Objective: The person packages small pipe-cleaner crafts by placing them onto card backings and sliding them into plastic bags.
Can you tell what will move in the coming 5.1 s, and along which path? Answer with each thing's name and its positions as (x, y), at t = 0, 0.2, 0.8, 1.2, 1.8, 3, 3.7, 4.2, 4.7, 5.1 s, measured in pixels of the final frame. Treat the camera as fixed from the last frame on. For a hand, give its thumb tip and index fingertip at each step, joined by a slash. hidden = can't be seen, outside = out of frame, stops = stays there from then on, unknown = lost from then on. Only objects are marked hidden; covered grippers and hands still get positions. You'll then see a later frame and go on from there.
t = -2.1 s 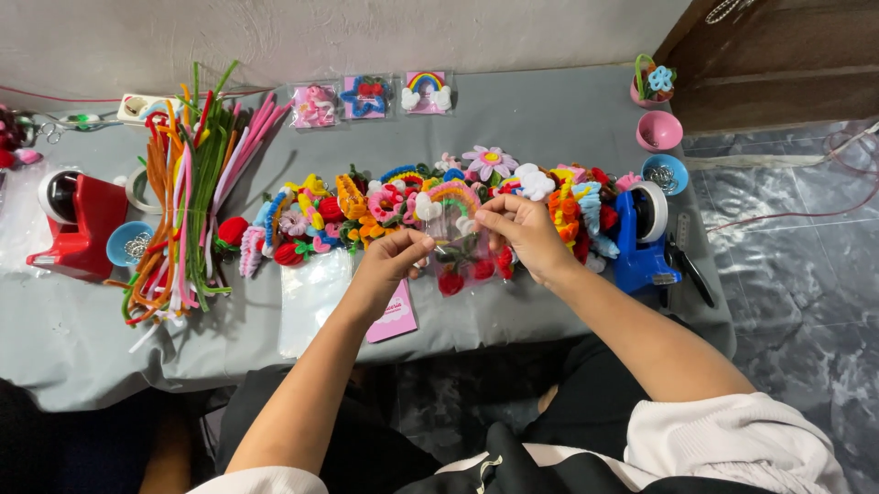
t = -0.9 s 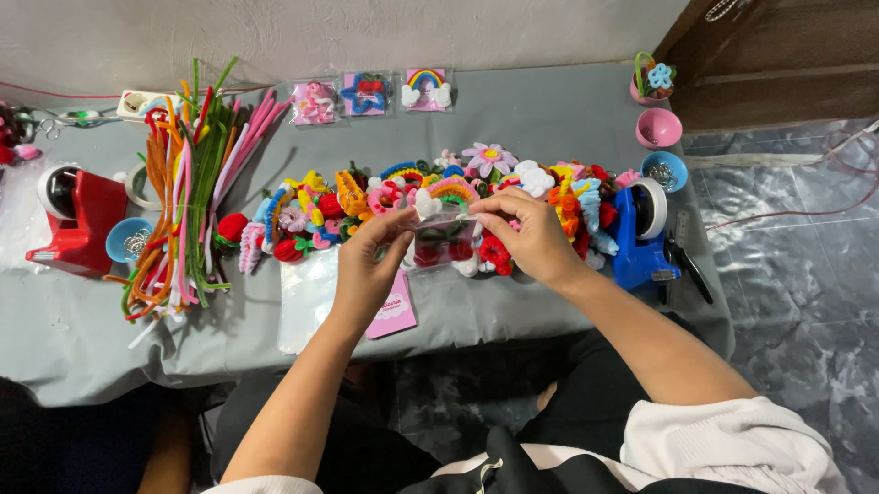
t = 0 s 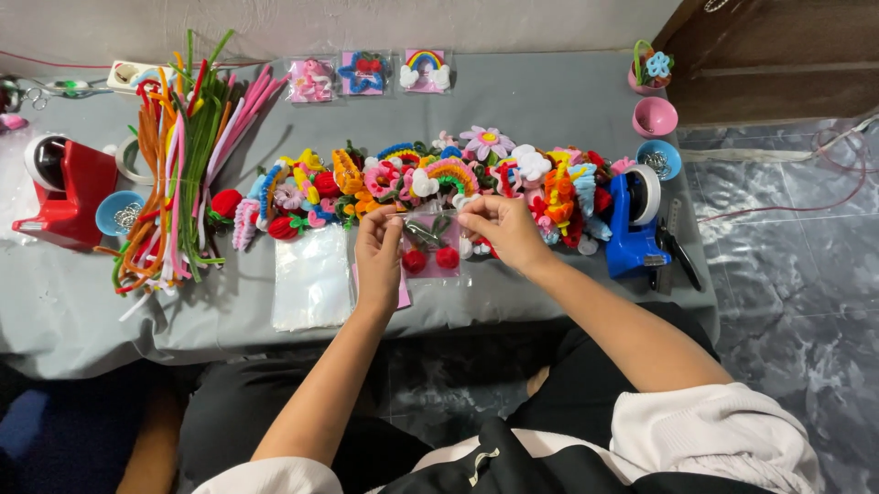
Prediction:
clear bag with cherry keychain on pink card: (430, 244) (440, 246) (438, 244) (449, 234) (436, 237) (429, 228) (425, 226) (422, 226) (414, 216) (426, 193)
left hand: (397, 220)/(396, 211) (410, 230)/(413, 226) (405, 229)/(409, 226) (458, 246)/(446, 217) (401, 228)/(407, 221) (392, 222)/(395, 230) (384, 221)/(387, 227) (382, 221)/(384, 228) (375, 213)/(378, 215) (393, 185)/(398, 182)
right hand: (460, 218)/(458, 212) (467, 212)/(464, 206) (465, 224)/(463, 220) (454, 223)/(452, 220) (467, 213)/(477, 194) (661, 247)/(659, 247) (660, 260)/(664, 263) (659, 272)/(660, 273) (609, 278)/(606, 277) (483, 194)/(481, 196)

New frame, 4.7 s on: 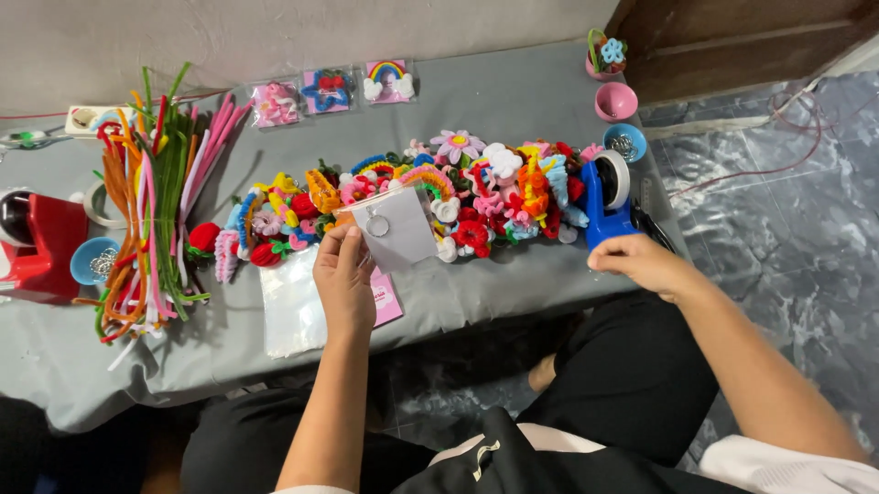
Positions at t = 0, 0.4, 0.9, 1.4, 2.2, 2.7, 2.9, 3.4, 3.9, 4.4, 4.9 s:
clear bag with cherry keychain on pink card: (394, 229) (403, 206) (411, 202) (415, 205) (418, 210) (412, 205) (413, 203) (406, 203) (419, 208) (421, 203) (420, 199)
left hand: (355, 232)/(358, 232) (369, 202)/(374, 199) (384, 200)/(390, 197) (388, 202)/(394, 200) (391, 203)/(398, 204) (375, 202)/(380, 199) (374, 197)/(381, 196) (414, 208)/(405, 185) (398, 205)/(401, 193) (395, 210)/(396, 204) (406, 213)/(397, 193)
right hand: (591, 265)/(589, 264) (458, 200)/(457, 202) (432, 197)/(432, 199) (427, 197)/(429, 201) (423, 201)/(434, 200) (420, 217)/(440, 187) (425, 215)/(435, 204) (417, 238)/(416, 229) (440, 226)/(427, 174) (453, 222)/(462, 148) (448, 224)/(454, 153)

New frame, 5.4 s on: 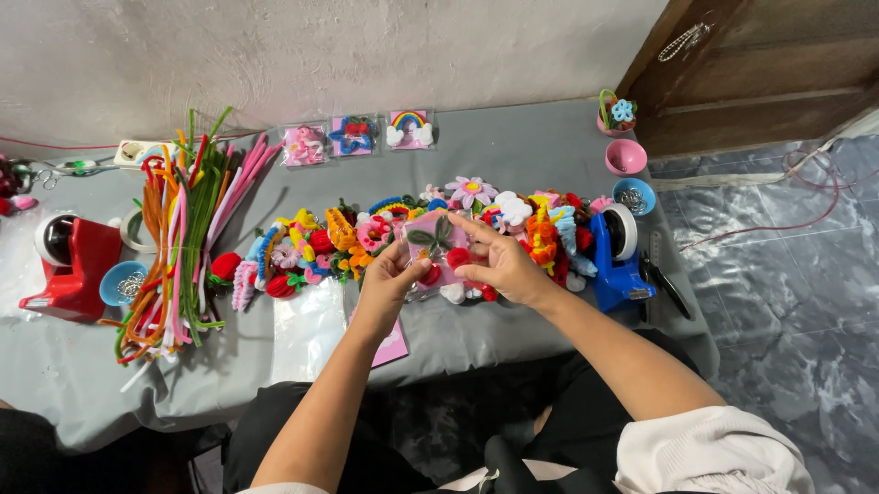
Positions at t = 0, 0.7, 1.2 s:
clear bag with cherry keychain on pink card: (437, 248) (434, 258) (475, 184)
left hand: (436, 259)/(430, 232) (408, 247)/(414, 239) (381, 272)/(357, 236)
right hand: (451, 273)/(450, 213) (451, 277)/(447, 220) (491, 213)/(492, 169)

